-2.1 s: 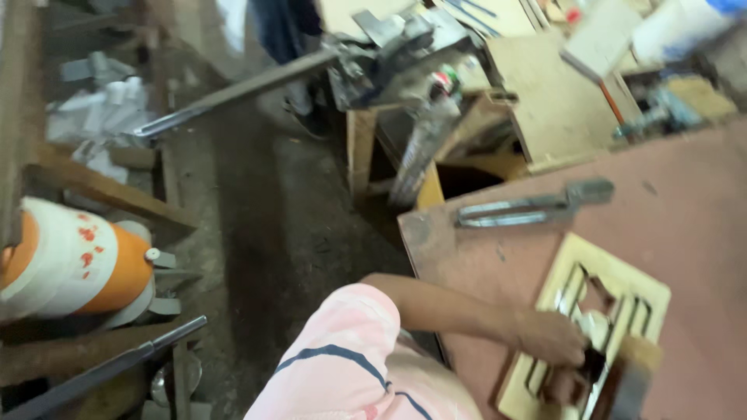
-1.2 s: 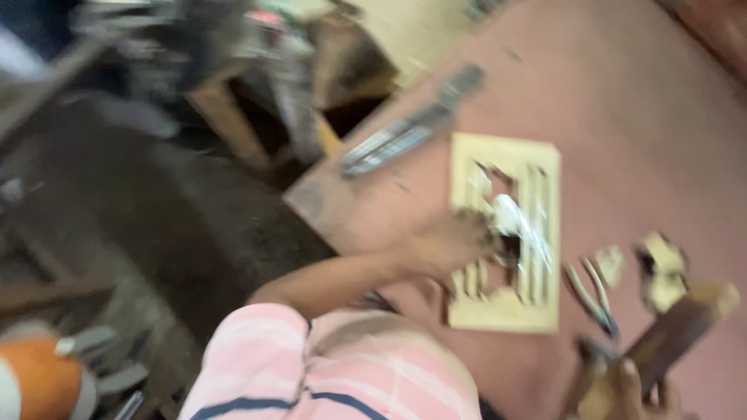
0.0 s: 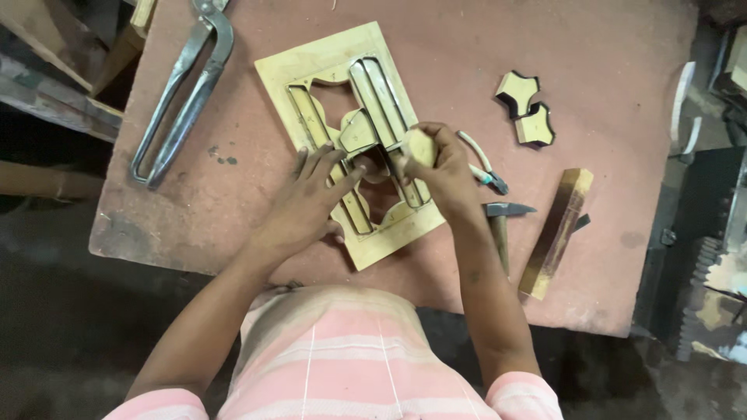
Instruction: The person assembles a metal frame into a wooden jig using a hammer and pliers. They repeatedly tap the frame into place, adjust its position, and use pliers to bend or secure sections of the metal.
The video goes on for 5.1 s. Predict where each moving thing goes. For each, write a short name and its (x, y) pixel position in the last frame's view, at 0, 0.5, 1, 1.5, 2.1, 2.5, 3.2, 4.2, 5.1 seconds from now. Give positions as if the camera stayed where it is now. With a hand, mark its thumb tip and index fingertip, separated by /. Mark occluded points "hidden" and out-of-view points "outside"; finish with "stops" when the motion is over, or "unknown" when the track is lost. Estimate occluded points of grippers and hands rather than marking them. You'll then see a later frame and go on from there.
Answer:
long dark wooden block: (556, 233) (556, 233) (556, 233) (553, 230) (493, 199) (422, 186) (424, 183) (504, 199) (374, 119)
small pale wooden insert: (420, 147) (377, 158) (375, 164) (377, 163) (376, 165) (377, 165) (355, 155) stops
left hand: (337, 236)/(357, 163) (344, 239)/(348, 147) (364, 217)/(352, 138) (363, 179)/(368, 152) (358, 172)/(363, 163) (352, 174)/(360, 164) (339, 253)/(345, 204) (340, 247)/(340, 214) (322, 251)/(318, 244)
right hand: (403, 157)/(412, 128) (376, 176)/(373, 136) (377, 177)/(370, 145) (521, 238)/(568, 235) (468, 238)/(484, 211) (410, 235)/(436, 188) (409, 233)/(434, 198) (464, 220)/(495, 185) (400, 123)/(412, 106)

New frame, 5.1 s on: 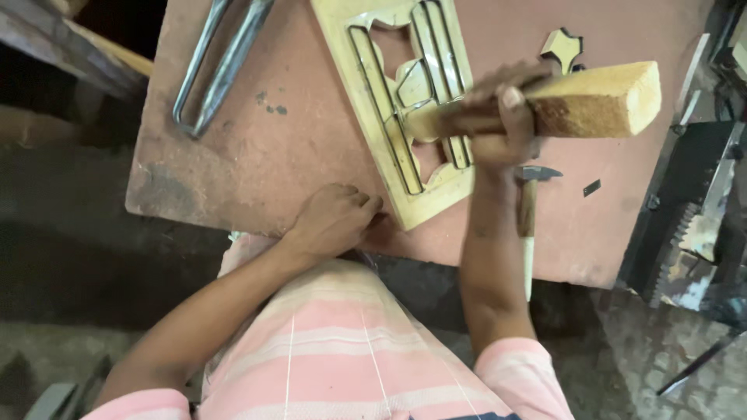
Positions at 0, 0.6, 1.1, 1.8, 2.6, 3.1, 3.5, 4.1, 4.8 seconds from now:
wooden jig board with metal frame: (406, 99) (406, 99) (406, 99) (406, 99) (393, 107) (402, 125) (407, 117) (402, 106) (399, 102)
long dark wooden block: (537, 108) (585, 187) (582, 199) stops
hammer with white-wrapped handle: (528, 222) (528, 222) (525, 229) (481, 196) (617, 287) (597, 265) (566, 200) (554, 192) (558, 225)
small pale wooden insert: (423, 121) (423, 121) (423, 121) (423, 121) (422, 126) (440, 130) (449, 127) (439, 111) (434, 105)
left hand: (379, 221)/(374, 213) (379, 209)/(385, 179) (381, 216)/(391, 166) (382, 215)/(393, 163) (416, 201)/(403, 167) (382, 211)/(383, 160) (384, 202)/(388, 158) (389, 196)/(385, 151) (384, 196)/(381, 150)
right hand: (510, 102)/(523, 85) (559, 196)/(582, 194) (501, 250)/(494, 252) (466, 222)/(457, 223) (584, 266)/(566, 268) (572, 252)/(566, 247) (530, 167)/(543, 166) (516, 166)/(515, 181) (526, 205)/(530, 222)

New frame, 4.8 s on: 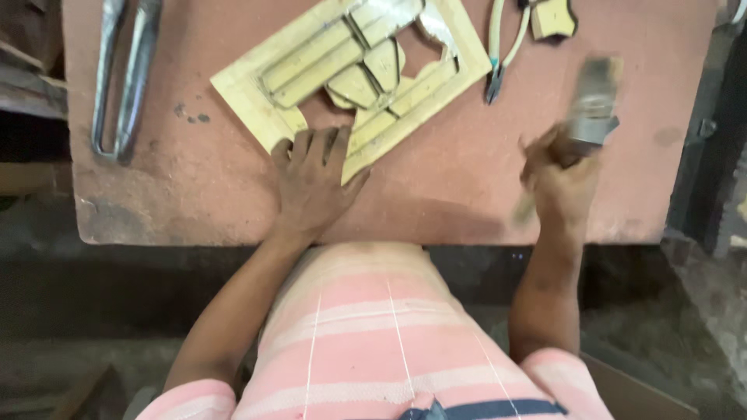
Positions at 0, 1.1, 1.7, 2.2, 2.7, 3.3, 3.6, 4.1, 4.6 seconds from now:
wooden jig board with metal frame: (356, 72) (345, 95) (359, 99) (356, 97) (361, 100) (368, 104) (371, 106) (370, 113) (366, 100)
hammer with white-wrapped handle: (566, 157) (521, 193) stops
small pliers with cream handles: (502, 49) (525, 63) (440, 76) (362, 154) (402, 156) (404, 124) (356, 149) (352, 161) (512, 41)
small pale wooden insert: (383, 64) (369, 91) (374, 92) (367, 100) (377, 102) (385, 98) (379, 105) (379, 110) (385, 99)
left hand: (367, 175)/(345, 129) (363, 198)/(342, 159) (370, 200)/(347, 166) (351, 217)/(336, 181) (349, 210)/(343, 176) (362, 196)/(351, 164) (359, 226)/(352, 179) (358, 232)/(347, 179) (374, 203)/(355, 171)
right hand: (527, 144)/(536, 162) (575, 50)/(548, 47) (453, 98)/(423, 81) (338, 165)/(344, 130) (392, 153)/(388, 134) (400, 105)/(403, 81) (351, 106)/(378, 91) (351, 139)/(369, 109) (539, 59)/(515, 50)

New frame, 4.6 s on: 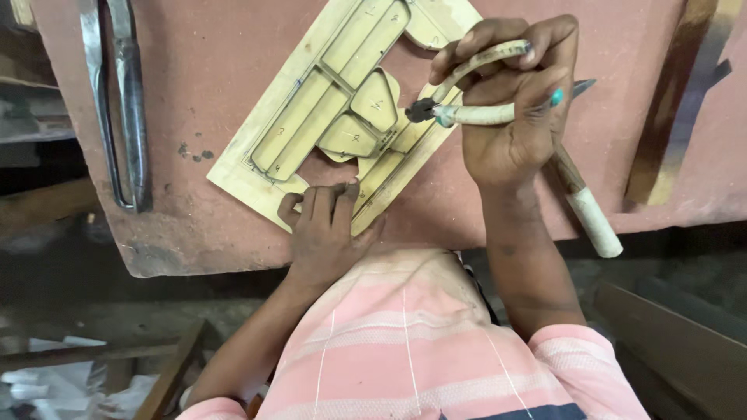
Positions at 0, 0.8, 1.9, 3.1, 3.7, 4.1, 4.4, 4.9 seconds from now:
small pliers with cream handles: (473, 96) (416, 93) (434, 99) (438, 78) (438, 84) (440, 85) (427, 92) (421, 95)
right hand: (546, 77)/(521, 48) (451, 50)/(420, 55) (513, 24)/(454, 52) (514, 37)/(455, 17) (495, 20)/(459, 51) (501, 45)/(459, 53) (491, 23)/(451, 36) (472, 4)/(435, 15)

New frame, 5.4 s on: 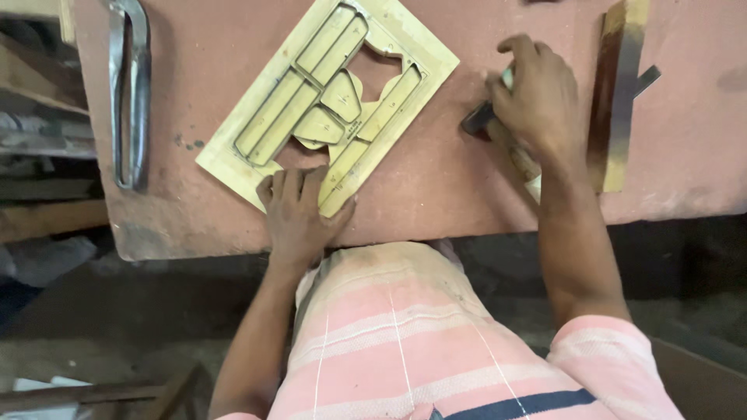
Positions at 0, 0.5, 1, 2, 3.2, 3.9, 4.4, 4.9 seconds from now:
wooden jig board with metal frame: (327, 103) (332, 116) (327, 120) (329, 87) (327, 87) (328, 87) (340, 86) (347, 88)
small pliers with cream handles: (508, 84) (534, 115) (530, 111) (415, 93) (421, 112) (457, 142) (419, 90) (414, 105)
small pale wooden insert: (342, 96) (346, 108) (344, 112) (356, 80) (352, 82) (359, 82) (369, 86) (376, 91)
left hand: (351, 201)/(326, 168) (358, 204)/(330, 175) (355, 205)/(329, 175) (349, 176)/(328, 141) (344, 177)/(323, 141) (328, 177)/(317, 139) (329, 177)/(321, 136) (332, 179)/(324, 141)
right hand: (493, 74)/(505, 46) (531, 151)/(544, 135) (534, 136)/(548, 87) (475, 92)/(444, 69) (437, 118)/(473, 73) (437, 148)/(455, 110) (491, 59)/(453, 58) (449, 93)/(430, 97)

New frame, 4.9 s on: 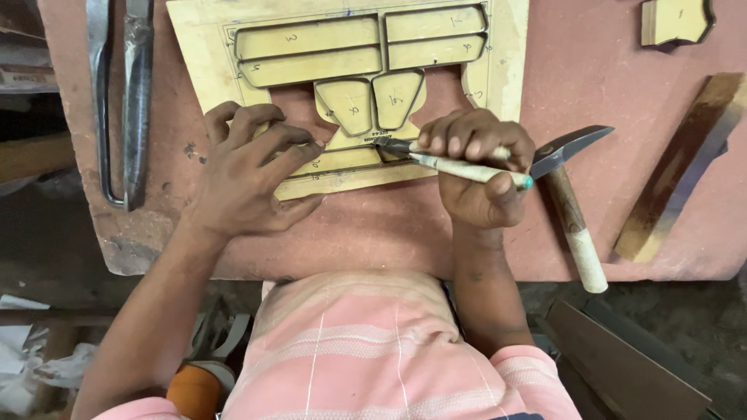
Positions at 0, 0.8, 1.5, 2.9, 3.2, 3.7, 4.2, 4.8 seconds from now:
wooden jig board with metal frame: (360, 84) (355, 90) (362, 106) (358, 118) (373, 150) (361, 152) (370, 135) (365, 130)
hammer with white-wrapped handle: (568, 212) (568, 212) (568, 212) (692, 246) (526, 220) (522, 244) (582, 256) (580, 270)
small pliers with cream handles: (449, 160) (457, 157) (449, 169) (479, 301) (479, 301) (479, 301) (479, 301) (526, 267)
small pale wooden insert: (397, 99) (393, 100) (397, 106) (398, 117) (413, 151) (406, 153) (408, 137) (402, 133)
left hand: (317, 197)/(316, 150) (315, 200)/(309, 151) (362, 205)/(343, 172) (360, 209)/(345, 172) (351, 217)/(322, 178) (342, 212)/(317, 180) (363, 221)/(348, 183) (365, 238)/(347, 196)
right hand: (503, 176)/(473, 161) (567, 175)/(544, 117) (527, 200)/(482, 154) (648, 224)/(640, 233) (470, 200)/(478, 214) (448, 200)/(485, 213) (559, 226)/(581, 220) (545, 227)/(564, 223)

